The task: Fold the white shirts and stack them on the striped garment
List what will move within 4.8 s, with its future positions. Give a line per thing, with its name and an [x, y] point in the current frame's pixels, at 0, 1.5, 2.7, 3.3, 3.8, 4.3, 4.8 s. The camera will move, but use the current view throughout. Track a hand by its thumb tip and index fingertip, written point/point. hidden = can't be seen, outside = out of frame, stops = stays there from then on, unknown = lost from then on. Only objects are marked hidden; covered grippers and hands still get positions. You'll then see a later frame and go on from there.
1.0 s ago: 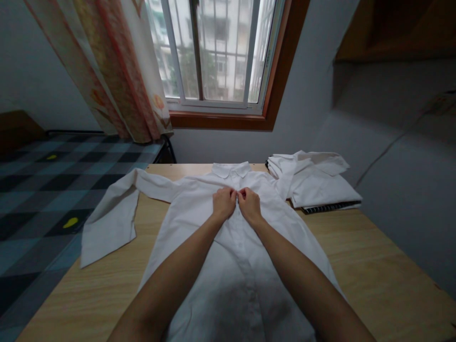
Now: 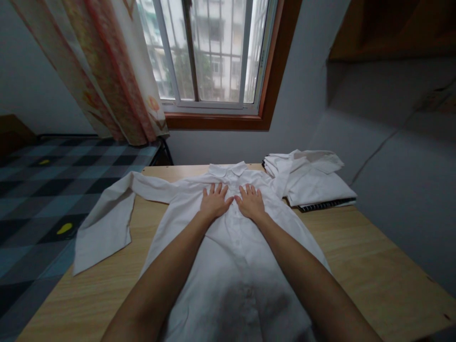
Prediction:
left hand: [233, 197]/[228, 187] [228, 210]/[226, 211] [231, 204]/[231, 205] [234, 203]/[232, 206] [233, 205]/[234, 210] stops
right hand: [236, 197]/[240, 187] [236, 208]/[242, 210] [243, 205]/[239, 203] [239, 203]/[236, 203] stops

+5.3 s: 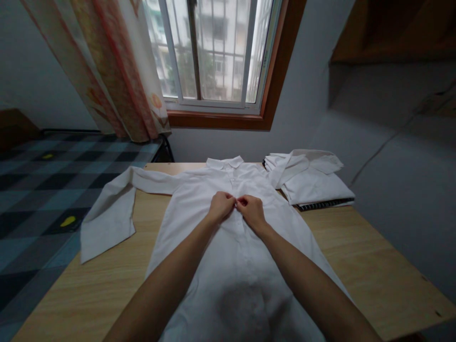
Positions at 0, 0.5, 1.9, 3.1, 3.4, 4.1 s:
white long-sleeved button-up shirt: [240, 229] [240, 228] [239, 233] [237, 228] [235, 228] [236, 217]
left hand: [234, 200]/[235, 205] [234, 200]/[235, 201] [237, 263]/[235, 265] [236, 247]/[238, 242] [233, 239]/[222, 248] [231, 219]/[231, 214]
right hand: [238, 202]/[235, 203] [240, 197]/[238, 201] [259, 282]/[247, 255] [260, 230]/[250, 222] [253, 250]/[242, 245] [244, 221]/[245, 219]

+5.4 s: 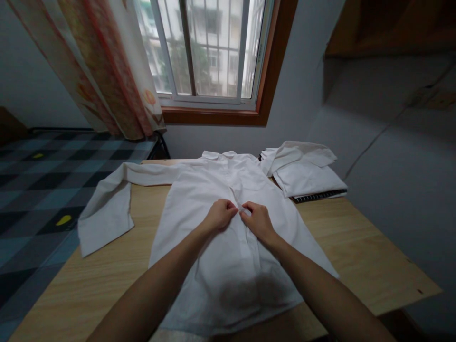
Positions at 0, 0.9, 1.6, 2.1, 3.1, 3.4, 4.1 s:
left hand: [235, 210]/[234, 215] [238, 208]/[235, 214] [239, 208]/[236, 213] [235, 207]/[233, 213] [230, 331]/[241, 265] [226, 293]/[232, 299] [231, 287]/[237, 258]
right hand: [242, 211]/[239, 209] [240, 206]/[239, 210] [238, 209]/[237, 211] [238, 207]/[239, 209] [273, 294]/[261, 281] [288, 263]/[281, 265] [286, 325]/[264, 285]

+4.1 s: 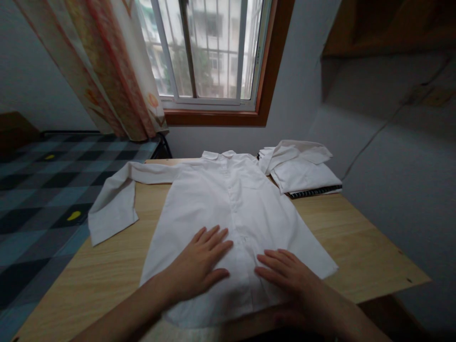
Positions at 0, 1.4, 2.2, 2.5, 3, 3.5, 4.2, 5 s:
left hand: [226, 272]/[233, 247] [229, 217]/[232, 222] [230, 231]/[233, 231] [232, 229]/[232, 233] stops
right hand: [277, 307]/[257, 271] [246, 234]/[247, 239] [242, 232]/[241, 235] [242, 230]/[240, 231] [241, 233]/[239, 232] [236, 229]/[237, 230] [238, 231]/[237, 232] [237, 226]/[239, 229]

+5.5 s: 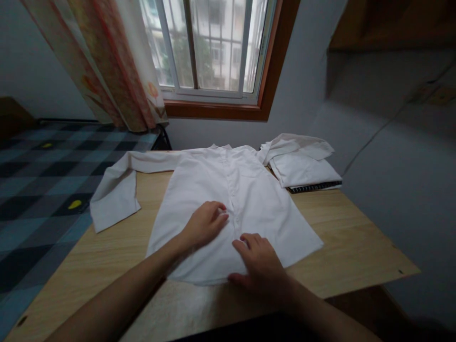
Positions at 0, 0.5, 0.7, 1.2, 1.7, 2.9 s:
white long-sleeved button-up shirt: [231, 195] [233, 195] [232, 195] [232, 194] [230, 197] [216, 215]
left hand: [227, 216]/[226, 211] [228, 290]/[237, 246] [229, 274]/[235, 254] [233, 270]/[233, 276] [196, 274]/[206, 237] [234, 224]/[233, 203]
right hand: [232, 272]/[235, 243] [265, 262]/[249, 246] [267, 233]/[265, 245] [270, 233]/[274, 239] [271, 235]/[264, 218] [279, 177]/[271, 163]

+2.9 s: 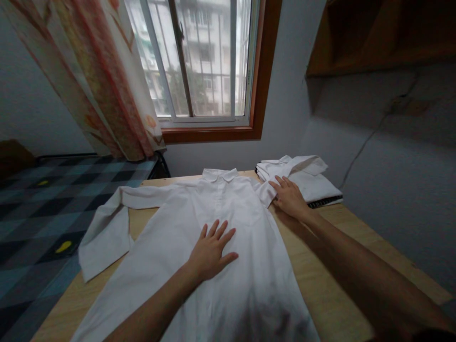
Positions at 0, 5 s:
white long-sleeved button-up shirt: [217, 247] [235, 249]
left hand: [237, 256]/[235, 231] [142, 185]/[137, 190]
right hand: [279, 198]/[270, 184] [327, 193]/[326, 182]

